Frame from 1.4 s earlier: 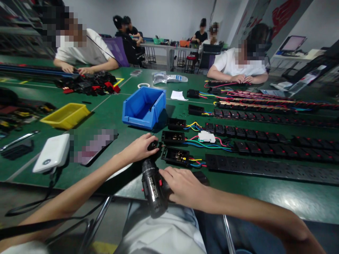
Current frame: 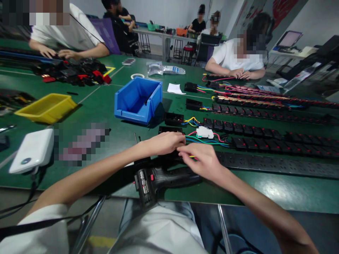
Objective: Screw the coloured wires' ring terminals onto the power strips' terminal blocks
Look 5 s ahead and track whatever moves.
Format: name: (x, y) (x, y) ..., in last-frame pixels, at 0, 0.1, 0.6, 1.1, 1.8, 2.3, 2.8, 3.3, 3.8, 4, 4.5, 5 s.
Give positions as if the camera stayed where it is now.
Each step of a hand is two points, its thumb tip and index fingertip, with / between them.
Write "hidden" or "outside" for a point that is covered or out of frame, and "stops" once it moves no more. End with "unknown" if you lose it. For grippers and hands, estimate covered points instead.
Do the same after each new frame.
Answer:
left hand: (184, 144)/(184, 146) (184, 145)/(184, 146) (182, 145)/(181, 147) (181, 146)/(179, 147) (180, 146)/(180, 147) (177, 145)/(179, 146) (178, 145)/(179, 146) (178, 145)/(180, 146) (181, 145)/(182, 144) (181, 144)/(181, 143) (181, 151)/(183, 150) (183, 151)/(184, 151)
right hand: (183, 154)/(179, 151) (191, 142)/(188, 141) (189, 153)/(188, 153) (190, 151)/(186, 151) (188, 148)/(186, 147) (188, 147)/(189, 150) (188, 153)/(191, 156) (188, 153)/(189, 157) stops

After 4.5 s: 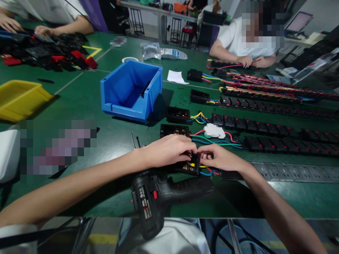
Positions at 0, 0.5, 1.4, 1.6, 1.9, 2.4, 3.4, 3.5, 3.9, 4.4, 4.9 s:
left hand: (192, 159)/(193, 156) (193, 159)/(194, 159) (188, 171)/(189, 174) (187, 166)/(188, 170) (185, 159)/(186, 162) (176, 160)/(177, 164) (185, 153)/(188, 154) (187, 153)/(190, 153) (193, 158)/(193, 158) (198, 161)/(197, 162) (197, 165)/(196, 167)
right hand: (201, 162)/(195, 162) (200, 162)/(196, 162) (200, 161)/(199, 162) (200, 161)/(199, 162) (200, 161)/(198, 162) (200, 160)/(199, 161) (204, 161)/(199, 160) (203, 161)/(199, 161) (202, 162)/(200, 163) (206, 163)/(205, 165) (205, 163)/(204, 165)

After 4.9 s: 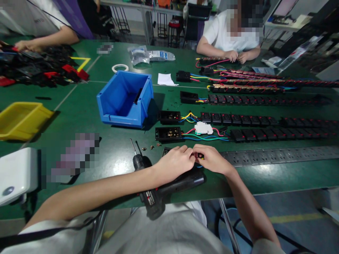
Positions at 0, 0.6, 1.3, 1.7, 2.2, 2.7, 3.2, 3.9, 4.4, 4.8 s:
left hand: (187, 159)/(187, 161) (183, 167)/(188, 152) (183, 171)/(186, 159) (183, 171)/(186, 157) (182, 171)/(184, 158) stops
right hand: (196, 157)/(194, 159) (193, 158)/(191, 157) (192, 157)/(190, 157) (191, 157)/(188, 155) (192, 157)/(191, 159) (192, 157)/(191, 158) (193, 157)/(192, 158) (192, 157)/(191, 158) (192, 157)/(192, 159) (193, 156)/(191, 155)

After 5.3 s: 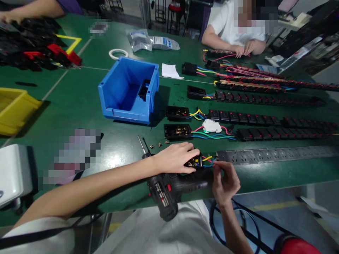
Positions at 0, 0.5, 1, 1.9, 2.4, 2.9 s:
right hand: (216, 168)/(214, 165) (220, 164)/(214, 163) (219, 164)/(214, 163) (219, 164)/(214, 163) (203, 176)/(202, 172) (181, 191)/(173, 175)

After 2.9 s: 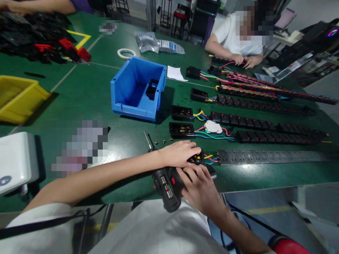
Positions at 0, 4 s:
black cordless drill: (173, 183) (293, 163)
right hand: (184, 185)/(178, 169) (290, 188)/(288, 184)

